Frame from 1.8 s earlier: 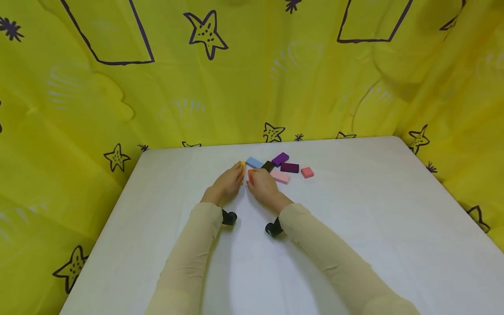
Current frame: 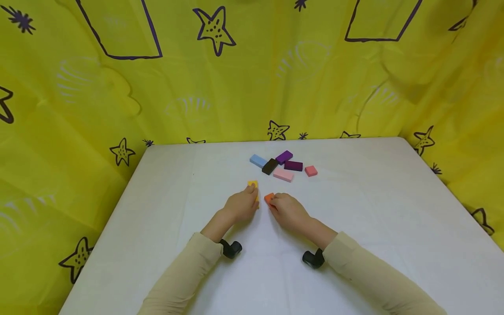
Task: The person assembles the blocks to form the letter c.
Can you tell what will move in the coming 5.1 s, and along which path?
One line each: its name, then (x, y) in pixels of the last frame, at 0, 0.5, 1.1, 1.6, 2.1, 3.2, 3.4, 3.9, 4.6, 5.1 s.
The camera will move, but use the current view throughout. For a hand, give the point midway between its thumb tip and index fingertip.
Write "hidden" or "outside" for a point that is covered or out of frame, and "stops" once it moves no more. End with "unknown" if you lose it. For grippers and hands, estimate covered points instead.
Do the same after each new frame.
yellow block: (254, 190) (258, 195) (262, 201) (265, 206) (267, 207) (270, 210) stops
orange block: (269, 199) (274, 207) (281, 217) (284, 227) (283, 234) (280, 238) (278, 239) (277, 238) (277, 238) (284, 242)
left hand: (261, 196) (266, 202) (270, 209) (273, 213) (274, 214) (278, 216) unknown
right hand: (273, 208) (277, 216) (285, 226) (289, 235) (287, 242) (285, 247) (284, 247) (281, 246) (281, 245) (282, 211)

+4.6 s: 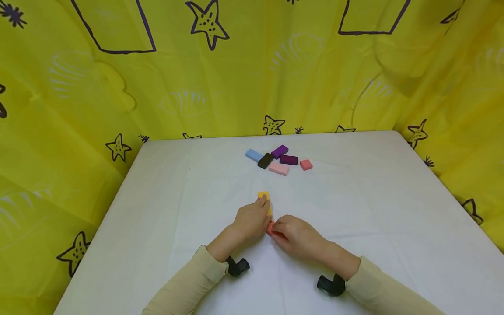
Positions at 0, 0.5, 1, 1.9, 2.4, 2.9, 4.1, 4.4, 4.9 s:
light pink block: (279, 169) (279, 169) (279, 169) (273, 168) (272, 171) (269, 175) (265, 180) (264, 181) (264, 184)
right hand: (276, 237) (277, 204) (276, 186) (279, 170) (278, 175) (275, 178) (271, 183) stops

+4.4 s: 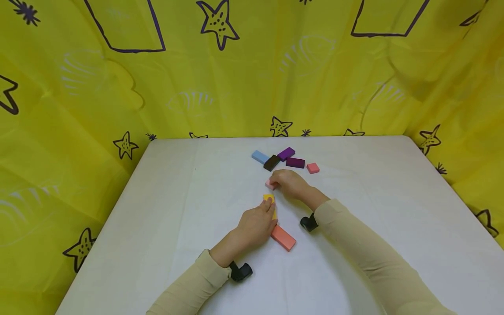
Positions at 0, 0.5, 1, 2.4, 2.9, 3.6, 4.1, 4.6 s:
right hand: (275, 186) (275, 188) (276, 189) (278, 183) (290, 166) (296, 161) (296, 163) (296, 168)

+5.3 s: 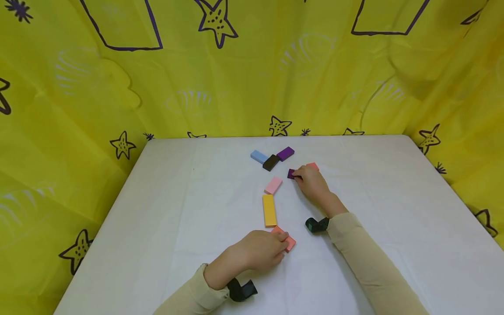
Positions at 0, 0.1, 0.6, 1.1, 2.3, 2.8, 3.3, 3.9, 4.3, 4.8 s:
dark purple block: (292, 174) (293, 176) (295, 185) (299, 197) (306, 222) (306, 232) (307, 238) (304, 245) stops
right hand: (298, 177) (299, 179) (301, 190) (305, 202) (314, 230) (316, 239) (316, 246) (313, 253) stops

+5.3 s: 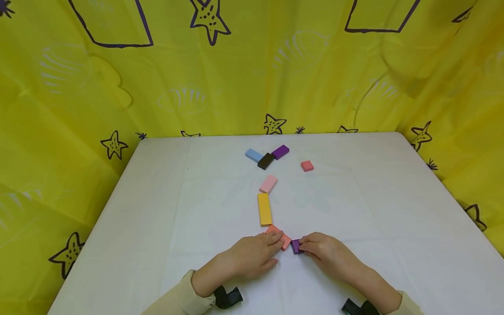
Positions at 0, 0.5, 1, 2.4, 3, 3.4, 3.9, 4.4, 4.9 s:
right hand: (307, 253) (308, 252) (308, 252) (302, 240) (292, 198) (289, 178) (283, 162) (282, 154) (282, 156)

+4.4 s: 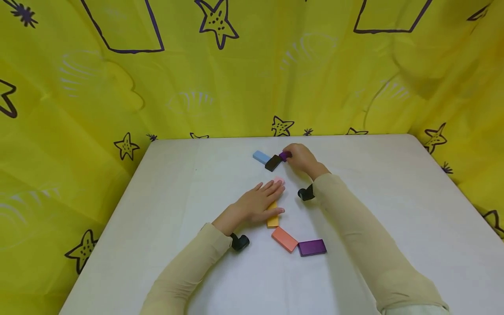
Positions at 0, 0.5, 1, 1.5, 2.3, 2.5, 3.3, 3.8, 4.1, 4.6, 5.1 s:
bright purple block: (285, 155) (285, 156) (287, 160) (288, 163) (288, 169) (288, 170) (288, 174) stops
right hand: (289, 156) (290, 158) (292, 162) (293, 164) (293, 169) (294, 172) (293, 175) (292, 176) stops

